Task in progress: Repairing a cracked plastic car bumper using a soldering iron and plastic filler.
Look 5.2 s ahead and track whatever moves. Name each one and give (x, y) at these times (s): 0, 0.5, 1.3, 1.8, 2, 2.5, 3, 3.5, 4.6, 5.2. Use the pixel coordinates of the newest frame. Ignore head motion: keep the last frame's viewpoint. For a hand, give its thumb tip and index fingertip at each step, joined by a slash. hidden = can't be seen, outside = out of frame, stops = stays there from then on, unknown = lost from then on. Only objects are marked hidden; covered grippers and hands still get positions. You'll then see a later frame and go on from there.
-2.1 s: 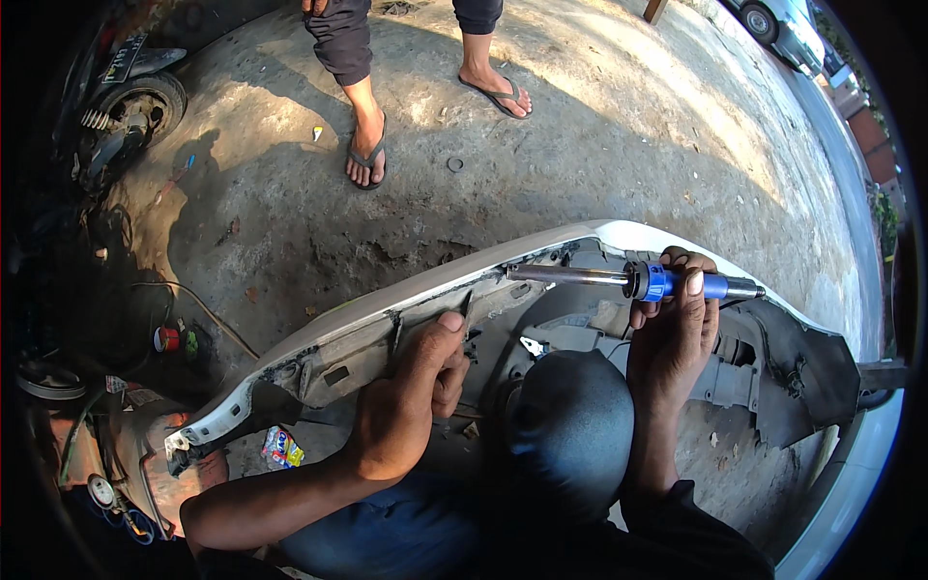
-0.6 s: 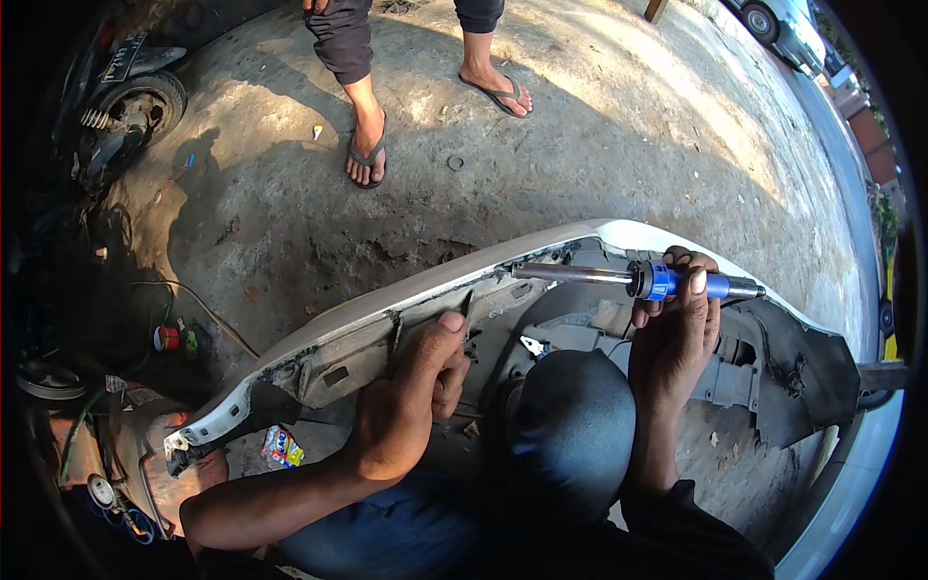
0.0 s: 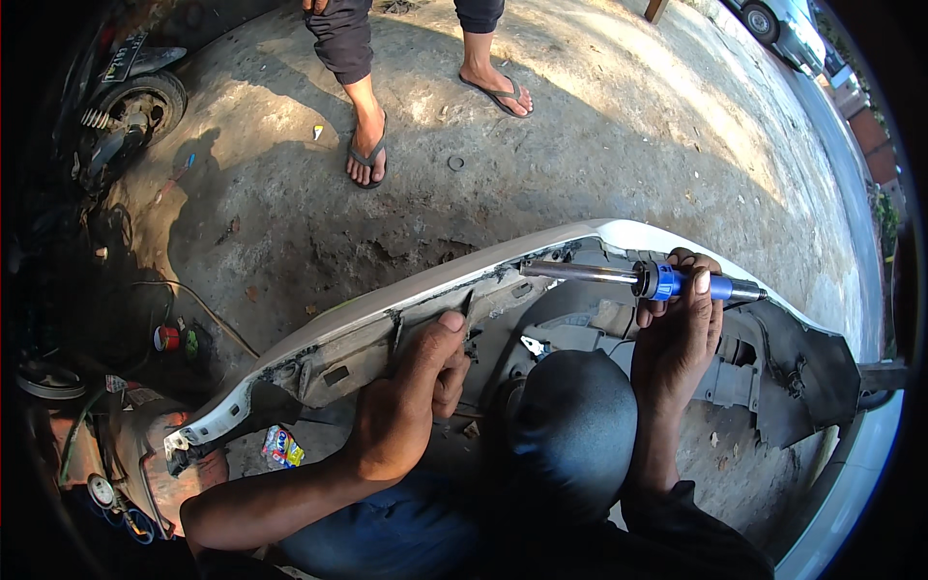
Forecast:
blue-handled soldering iron: (652, 281) (650, 281) (651, 281) (645, 279) (651, 281) (671, 274) (691, 270) (673, 276) (648, 262) (712, 293)
left hand: (451, 316)/(440, 375) (453, 314)/(442, 374) (453, 314)/(433, 372) (449, 315)/(437, 373) (448, 315)/(448, 373) (444, 316)/(445, 378) (439, 325)/(440, 376) (444, 319)/(441, 366) (479, 357)/(494, 314) (448, 329)/(446, 386)
right hand: (708, 278)/(691, 260) (705, 277)/(690, 260) (705, 275)/(689, 258) (702, 274)/(686, 256) (703, 275)/(688, 257) (725, 280)/(704, 258) (742, 285)/(720, 260) (730, 272)/(708, 252) (702, 248)/(682, 229) (751, 298)/(737, 278)

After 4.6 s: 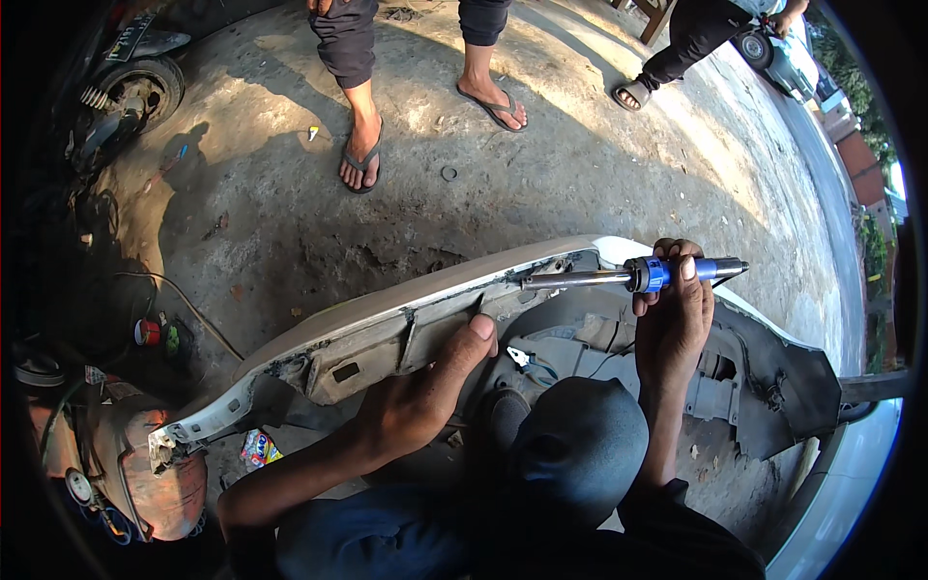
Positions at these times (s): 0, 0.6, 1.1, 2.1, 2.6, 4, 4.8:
blue-handled soldering iron: (642, 275) (699, 307) (709, 364) (607, 487) hidden hidden hidden
short thin piece of wire: hidden hidden hidden hidden (385, 458) (449, 437) (453, 433)
left hand: (478, 363)/(495, 321) (456, 333)/(448, 391) (434, 324)/(410, 381) (484, 448)/(485, 421) (411, 466)/(395, 436) (449, 454)/(447, 435) (449, 457)/(438, 436)
right hand: (693, 263)/(675, 246) (736, 311)/(722, 293) (732, 363)/(723, 360) (628, 485)/(622, 488) (530, 470)/(524, 422) (468, 432)/(467, 415) (475, 430)/(472, 412)

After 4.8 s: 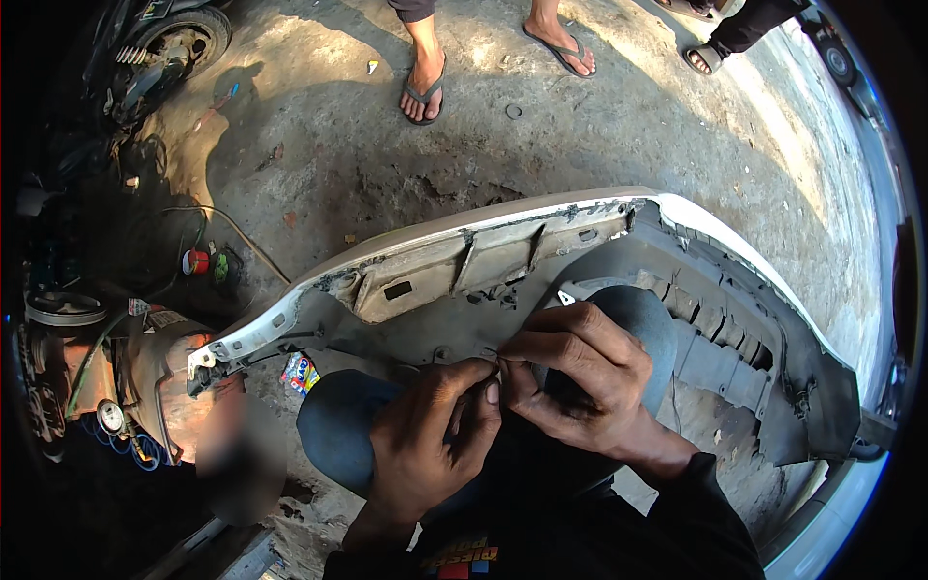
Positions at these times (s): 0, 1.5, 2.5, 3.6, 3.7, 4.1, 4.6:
left hand: (489, 391)/(481, 368) (488, 394)/(478, 371) (481, 380)/(481, 372) (476, 375)/(471, 376) (480, 375)/(472, 374) (469, 364)/(462, 361) (409, 411)/(403, 385)
right hand: (519, 367)/(519, 346) (511, 377)/(511, 349) (518, 367)/(515, 339) (518, 373)/(515, 349) (518, 371)/(516, 347) (515, 391)/(516, 355) (494, 431)/(503, 390)

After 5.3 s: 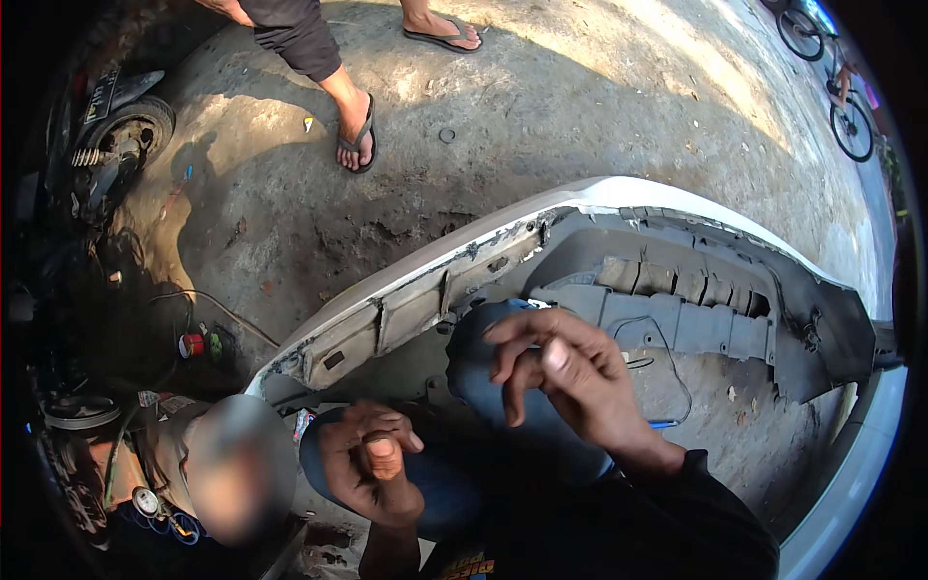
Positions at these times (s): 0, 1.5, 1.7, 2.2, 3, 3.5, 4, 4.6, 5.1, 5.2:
left hand: (388, 438)/(385, 420) (384, 383)/(413, 342) (322, 443)/(336, 406) (309, 458)/(325, 429) (310, 441)/(324, 399) (288, 471)/(300, 442) (298, 499)/(306, 480) (155, 412)/(158, 394) (143, 360)/(149, 341) (143, 351)/(149, 333)
right hand: (554, 370)/(503, 340) (680, 242)/(584, 235) (636, 261)/(532, 270) (574, 286)/(452, 310) (638, 272)/(527, 273) (551, 311)/(418, 337) (685, 312)/(632, 300) (768, 252)/(758, 274) (760, 263)/(750, 279) (756, 261)/(748, 277)

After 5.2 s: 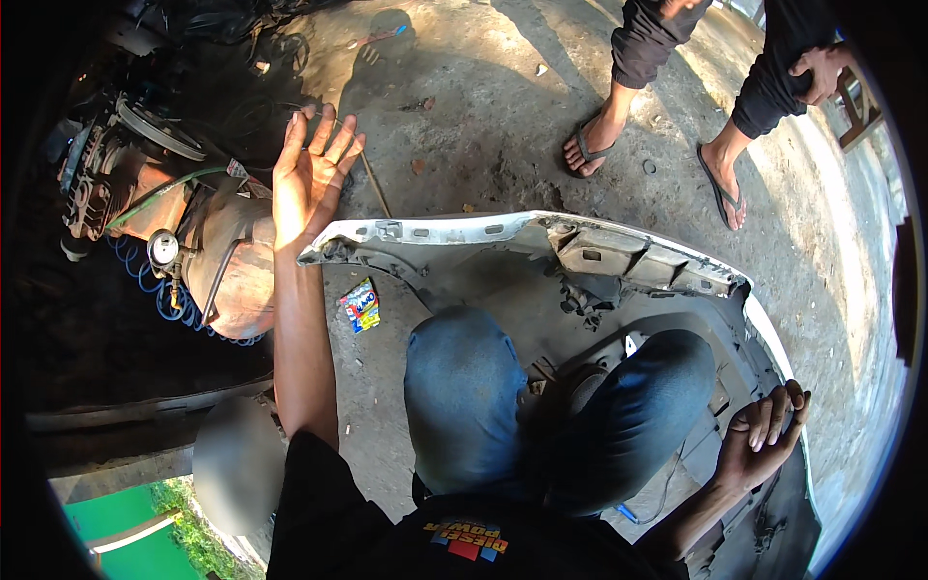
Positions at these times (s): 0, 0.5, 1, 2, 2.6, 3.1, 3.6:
short thin piece of wire: hidden hidden hidden (590, 371) (662, 367) (653, 348) (644, 356)
left hand: (293, 122)/(312, 112) (272, 221)/(286, 205) (204, 375)/(210, 315) (580, 384)/(571, 361) (648, 368)/(642, 355) (639, 357)/(642, 336) (627, 360)/(625, 340)
right hand: (807, 399)/(799, 404) (798, 398)/(788, 401) (743, 398)/(656, 360) (600, 420)/(617, 353) (671, 380)/(676, 364) (668, 356)/(669, 340) (662, 361)/(653, 347)

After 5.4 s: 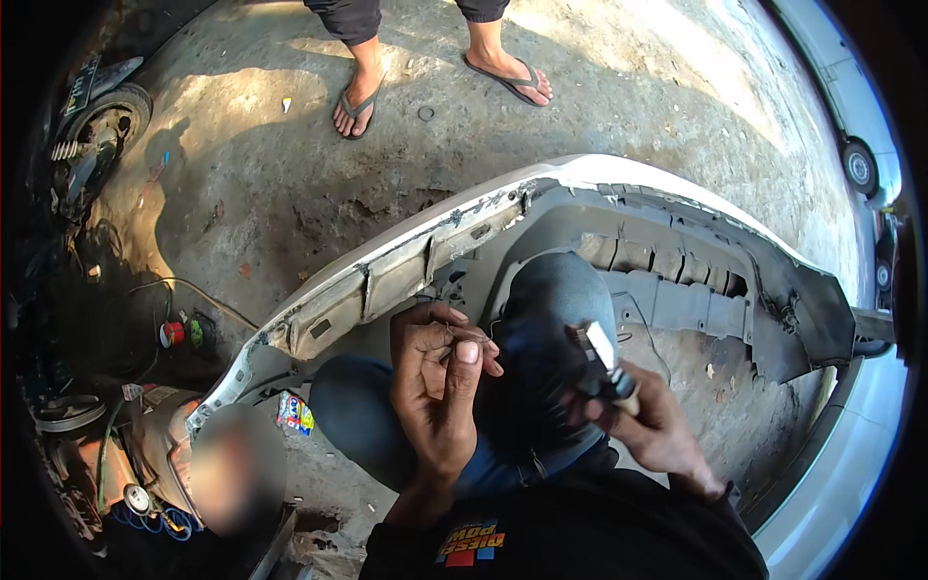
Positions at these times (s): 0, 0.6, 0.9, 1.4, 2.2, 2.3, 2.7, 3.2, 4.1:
combination pliers: (610, 370) (514, 366) (516, 364) (514, 363) (524, 369) (524, 372) (511, 371) (518, 404) (608, 346)
short thin piece of wire: (458, 339) (460, 341) (460, 338) (463, 339) (478, 352) (480, 356) (473, 357) (453, 365) (453, 317)
left hand: (469, 348)/(466, 334) (465, 359)/(461, 347) (465, 352)/(460, 344) (469, 353)/(464, 346) (482, 363)/(477, 354) (484, 367)/(480, 359) (489, 372)/(482, 360) (440, 366)/(450, 361) (444, 330)/(471, 341)
right hand: (586, 405)/(573, 348) (504, 410)/(496, 353) (507, 407)/(500, 364) (507, 407)/(509, 371) (495, 407)/(498, 377) (496, 410)/(503, 381) (492, 394)/(503, 360) (506, 433)/(507, 391) (605, 367)/(608, 348)

